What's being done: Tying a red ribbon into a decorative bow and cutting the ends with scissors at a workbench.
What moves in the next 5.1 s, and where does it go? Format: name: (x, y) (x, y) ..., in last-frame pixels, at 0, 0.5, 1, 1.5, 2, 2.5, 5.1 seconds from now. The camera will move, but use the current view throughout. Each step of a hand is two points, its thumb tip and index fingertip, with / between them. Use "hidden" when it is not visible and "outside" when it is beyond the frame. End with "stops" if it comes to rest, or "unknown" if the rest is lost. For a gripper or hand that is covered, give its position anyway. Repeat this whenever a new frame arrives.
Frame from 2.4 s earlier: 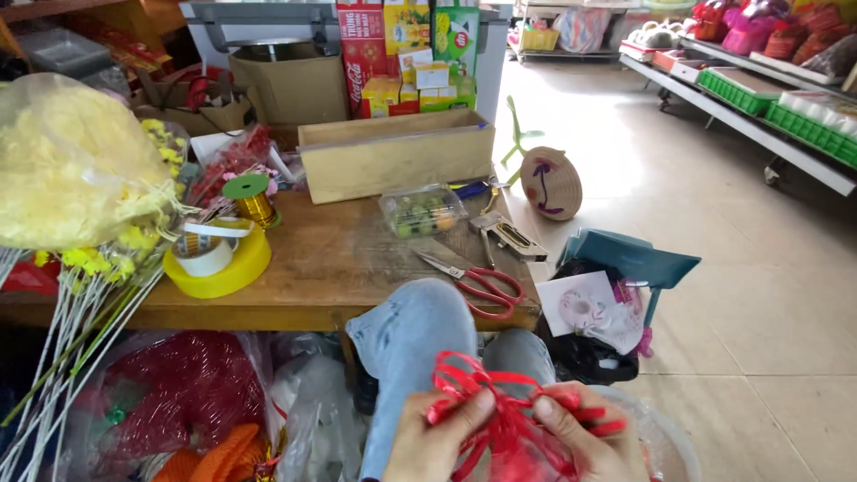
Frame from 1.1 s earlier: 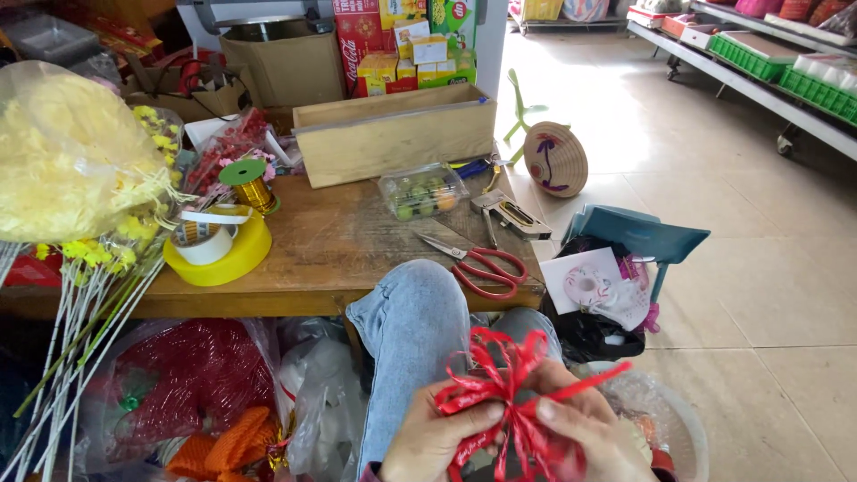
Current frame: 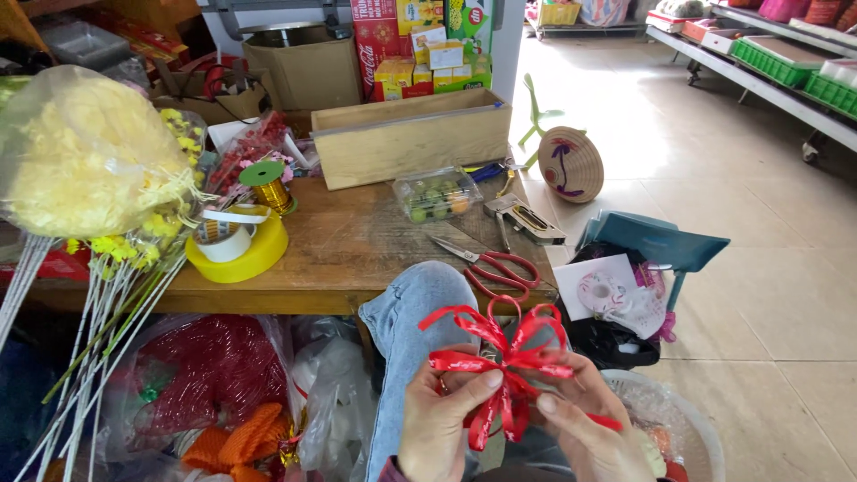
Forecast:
red ribbon bow: (506, 367) (509, 392) (529, 371) (526, 379) (535, 371) (542, 373) hidden
long red printed ribbon strip: (300, 391) (300, 391) (300, 391) (300, 391) (300, 391) (300, 391) (308, 412)
left hand: (500, 377)/(479, 352) (499, 399)/(482, 361) (521, 380)/(488, 340) (524, 391)/(508, 363) (509, 379)/(497, 357) (489, 348)/(491, 323) (310, 447)/(311, 431)
right hand: (540, 397)/(537, 365) (602, 330)/(588, 319) (539, 373)/(551, 346) (534, 375)/(520, 351) (554, 360)/(549, 350) (557, 357)/(557, 351) unknown

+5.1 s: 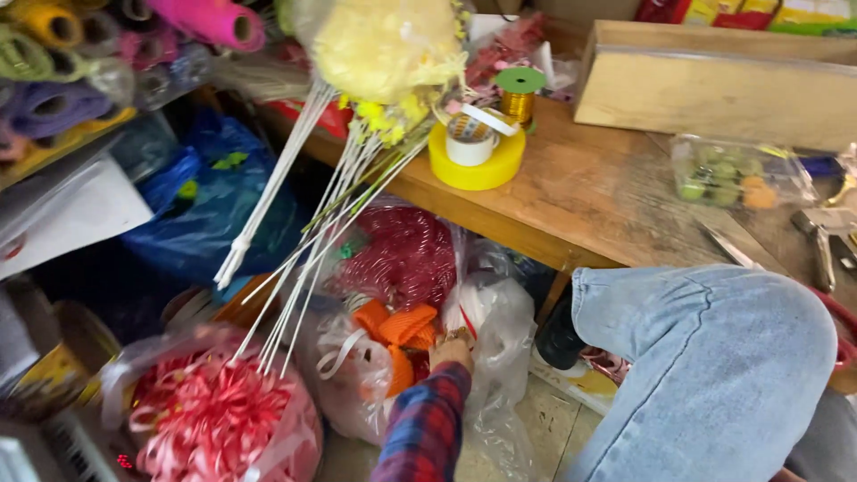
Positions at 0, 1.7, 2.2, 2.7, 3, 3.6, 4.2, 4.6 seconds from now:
long red printed ribbon strip: (467, 323) hidden hidden outside outside outside outside outside

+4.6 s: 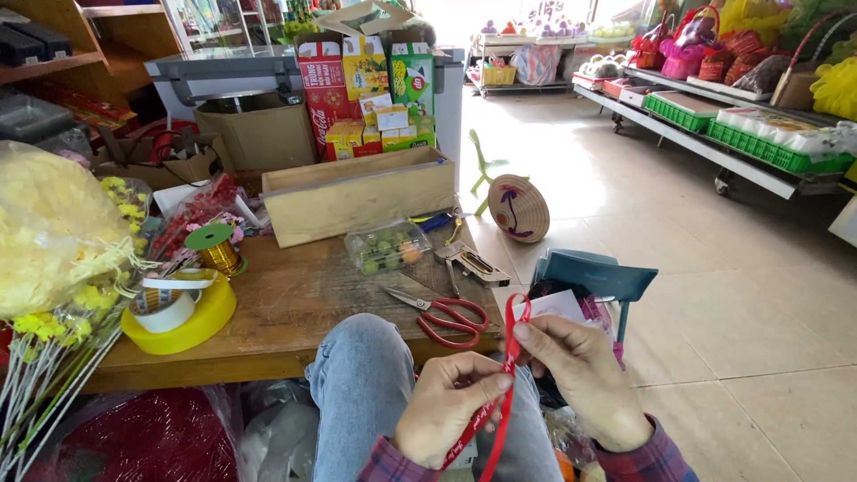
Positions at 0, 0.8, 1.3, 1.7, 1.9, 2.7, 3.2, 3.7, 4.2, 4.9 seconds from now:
long red printed ribbon strip: (512, 356) (492, 368) (503, 375) (501, 378) (503, 378) (505, 373) (501, 381) (499, 383) (501, 379) (581, 359)
left hand: (510, 377)/(509, 379) (496, 374)/(492, 378) (506, 384)/(500, 389) (502, 384)/(498, 386) (505, 389)/(495, 385) (501, 396)/(505, 384) (501, 395)/(500, 370) (500, 400)/(500, 373) (491, 401)/(506, 379) (466, 466)/(474, 472)
right hand: (518, 329)/(510, 346) (508, 390)/(497, 379) (506, 379)/(504, 385) (508, 381)/(502, 385) (507, 374)/(504, 384) (514, 373)/(507, 382) (509, 385)/(493, 379) (504, 387)/(487, 377) (499, 389)/(490, 385) (601, 344)/(594, 341)

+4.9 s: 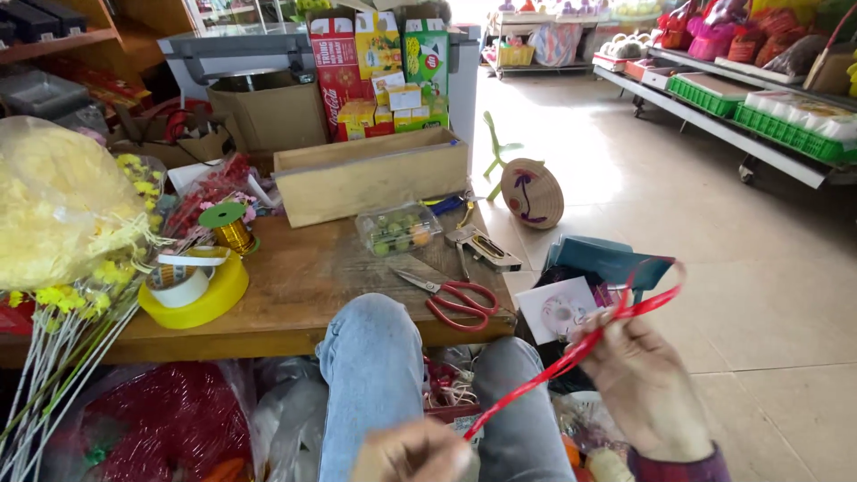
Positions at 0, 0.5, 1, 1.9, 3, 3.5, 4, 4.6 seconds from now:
long red printed ribbon strip: (589, 343) (593, 349) (486, 387) (462, 429) (455, 408) (455, 406) (459, 403) (458, 399)
left hand: (469, 444)/(477, 451) (443, 439)/(453, 414) (384, 255)/(397, 248) (416, 378)/(404, 366) (446, 425)/(442, 376) (456, 431)/(456, 378) stops
right hand: (610, 328)/(603, 325) (628, 329)/(617, 321) (559, 376)/(556, 373) (476, 398)/(463, 394) (463, 413)/(454, 408) (463, 414)/(447, 408) (467, 412)/(451, 407) (460, 410)/(448, 399)

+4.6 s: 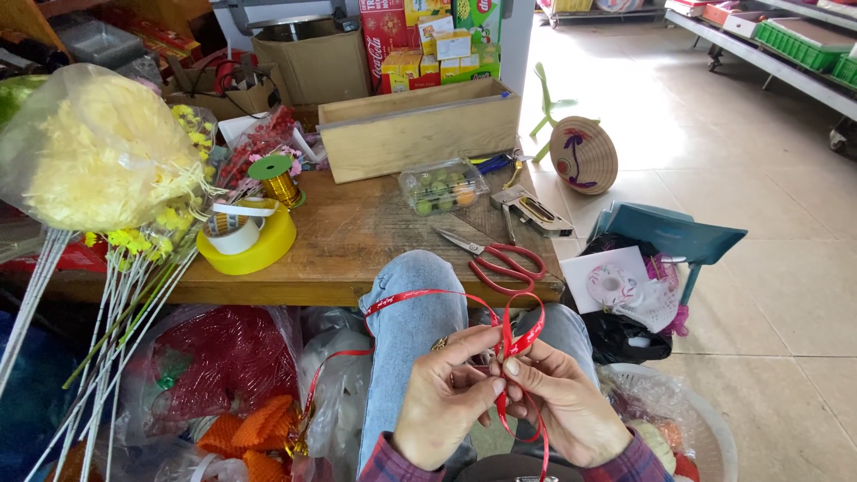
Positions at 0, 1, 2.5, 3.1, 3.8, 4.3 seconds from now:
long red printed ribbon strip: (508, 355) (558, 342) (536, 337) (485, 348) (494, 344) (494, 341)
left hand: (503, 385)/(510, 334) (444, 334)/(453, 315) (470, 357)/(490, 334) (469, 372)/(479, 328) (482, 375)/(492, 325) (476, 373)/(497, 320)
right hand: (508, 366)/(496, 355) (620, 360)/(606, 367) (531, 355)/(529, 344) (488, 354)/(480, 348) (486, 350)/(478, 342) (490, 348)/(480, 323)

